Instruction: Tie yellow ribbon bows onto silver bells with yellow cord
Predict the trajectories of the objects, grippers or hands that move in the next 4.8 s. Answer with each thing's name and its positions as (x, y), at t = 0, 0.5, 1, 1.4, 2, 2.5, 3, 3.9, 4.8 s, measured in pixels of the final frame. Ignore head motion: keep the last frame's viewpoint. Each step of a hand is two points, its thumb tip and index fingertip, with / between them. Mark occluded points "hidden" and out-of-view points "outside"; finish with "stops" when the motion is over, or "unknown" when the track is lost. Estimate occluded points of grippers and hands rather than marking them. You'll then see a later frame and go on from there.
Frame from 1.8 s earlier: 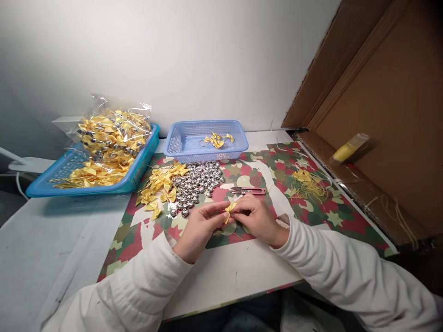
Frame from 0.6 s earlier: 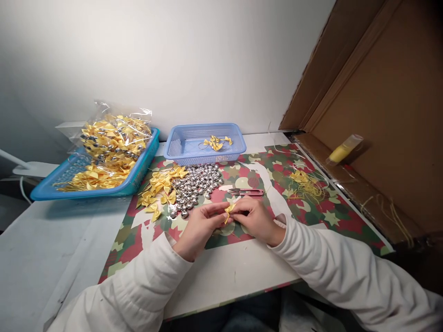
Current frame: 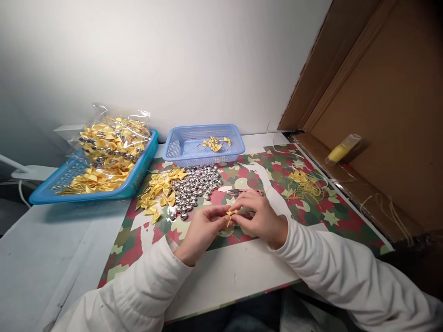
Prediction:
yellow ribbon bow with cord: (229, 216) (232, 224) (232, 221) (228, 221) (229, 221) (232, 206) (233, 203) (227, 218) (226, 217)
left hand: (235, 216)/(235, 209) (238, 218)/(241, 211) (237, 215)/(238, 208) (235, 215)/(238, 209) (236, 220)/(240, 212) (237, 215)/(237, 217) (231, 212)/(235, 221) (234, 220)/(233, 211) (234, 216)/(236, 217)
right hand: (233, 213)/(231, 214) (232, 215)/(232, 220) (235, 211)/(230, 218) (233, 207)/(229, 216) (231, 211)/(231, 214) (239, 196)/(238, 196) (242, 194)/(242, 195) (229, 217)/(229, 218) (236, 215)/(224, 221)

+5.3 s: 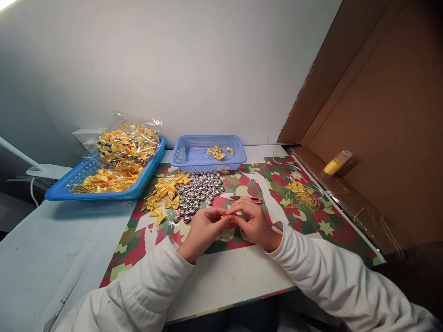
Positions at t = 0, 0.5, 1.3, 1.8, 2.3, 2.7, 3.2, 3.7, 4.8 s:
right hand: (230, 214)/(228, 216) (230, 213)/(234, 219) (229, 215)/(236, 227) (232, 214)/(238, 228) (230, 214)/(230, 214) (235, 212)/(229, 215) (237, 215)/(228, 219) (228, 215)/(226, 215) (230, 214)/(238, 225)

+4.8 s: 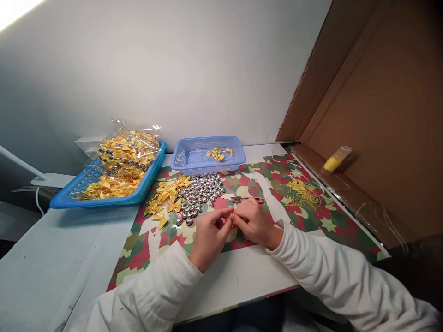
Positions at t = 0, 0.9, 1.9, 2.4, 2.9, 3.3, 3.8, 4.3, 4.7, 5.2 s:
yellow ribbon bow with cord: (233, 214) (236, 219) (227, 219) (228, 218) (227, 221) (228, 221) (235, 217) (231, 213) stops
small silver bell: hidden hidden hidden (225, 205) (230, 212) (233, 216) (236, 221) (235, 219) (239, 227) (240, 229)
left hand: (233, 217)/(235, 211) (233, 216)/(234, 215) (221, 204)/(221, 207) (228, 206)/(229, 208) (232, 210)/(231, 216) (229, 210)/(231, 210) (229, 218)/(228, 221) (235, 214)/(232, 222) (231, 214)/(227, 223) (231, 216)/(228, 225)
right hand: (232, 214)/(240, 225) (251, 203)/(242, 204) (232, 215)/(233, 218) (234, 215)/(231, 218) (233, 216)/(229, 223) (233, 214)/(232, 219) (251, 204)/(250, 216) (237, 209)/(235, 218) (239, 217)/(249, 227) (237, 218)/(248, 227)

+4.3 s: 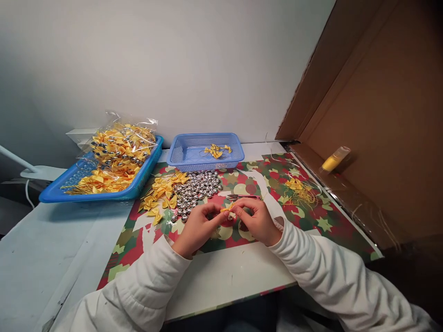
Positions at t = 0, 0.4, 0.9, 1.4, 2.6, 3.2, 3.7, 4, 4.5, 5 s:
small silver bell: (231, 217) (235, 225) (235, 228) (235, 227) (235, 228) (235, 227) (235, 227) (235, 230) hidden hidden
left hand: (231, 212)/(228, 220) (227, 212)/(223, 221) (227, 214)/(224, 223) (224, 215)/(223, 221) (226, 216)/(225, 222) (226, 216)/(224, 222) (228, 218)/(225, 226) (230, 221)/(229, 227) (224, 217)/(223, 222) (229, 222)/(227, 225)
right hand: (233, 207)/(231, 216) (235, 215)/(245, 225) (233, 216)/(244, 225) (232, 216)/(244, 225) (231, 217)/(242, 226) (231, 216)/(243, 225) (231, 216)/(242, 226) (231, 216)/(241, 227) (228, 229)/(231, 227) (227, 224)/(232, 211)

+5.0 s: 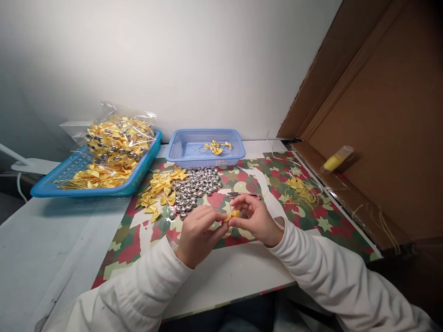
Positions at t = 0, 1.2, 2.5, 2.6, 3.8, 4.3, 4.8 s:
yellow ribbon bow with cord: (232, 216) (235, 220) (228, 214) (227, 214) (232, 231) hidden hidden
left hand: (229, 220)/(227, 223) (227, 223)/(224, 229) (232, 219)/(223, 214) (230, 220)/(225, 216) (233, 231)/(233, 226) (228, 235)/(227, 237) (228, 230)/(226, 233)
right hand: (227, 223)/(232, 209) (266, 176)/(265, 181) (244, 210)/(237, 207) (252, 198)/(244, 195) (225, 185)/(225, 185) (166, 198)/(168, 196) (170, 188)/(170, 189)

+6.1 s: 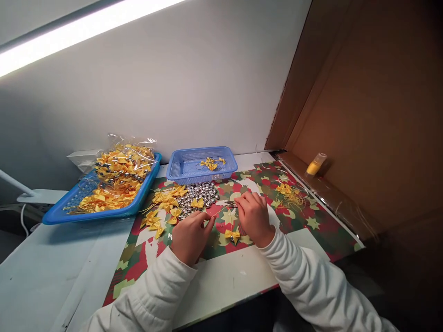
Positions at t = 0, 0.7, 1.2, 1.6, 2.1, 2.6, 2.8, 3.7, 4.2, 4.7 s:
thin yellow cord: (223, 208) (224, 212) (221, 219) (222, 220) (221, 222) (222, 223) (222, 222) (223, 223) (228, 221) (234, 216)
left hand: (213, 216)/(209, 224) (221, 215)/(221, 215) (219, 214)/(218, 211) (223, 218)/(220, 216) (222, 217)/(218, 217) (223, 219)/(219, 218) (222, 219)/(218, 219) (224, 223)/(223, 218) (226, 223)/(225, 218) (232, 235)/(232, 230)
right hand: (239, 202)/(234, 202) (228, 209)/(229, 210) (226, 213)/(229, 213) (228, 214)/(230, 214) (224, 216)/(228, 216) (226, 217)/(226, 228) (225, 217)/(225, 228) (225, 217)/(223, 228) (226, 217)/(228, 224) (235, 216)/(237, 222)

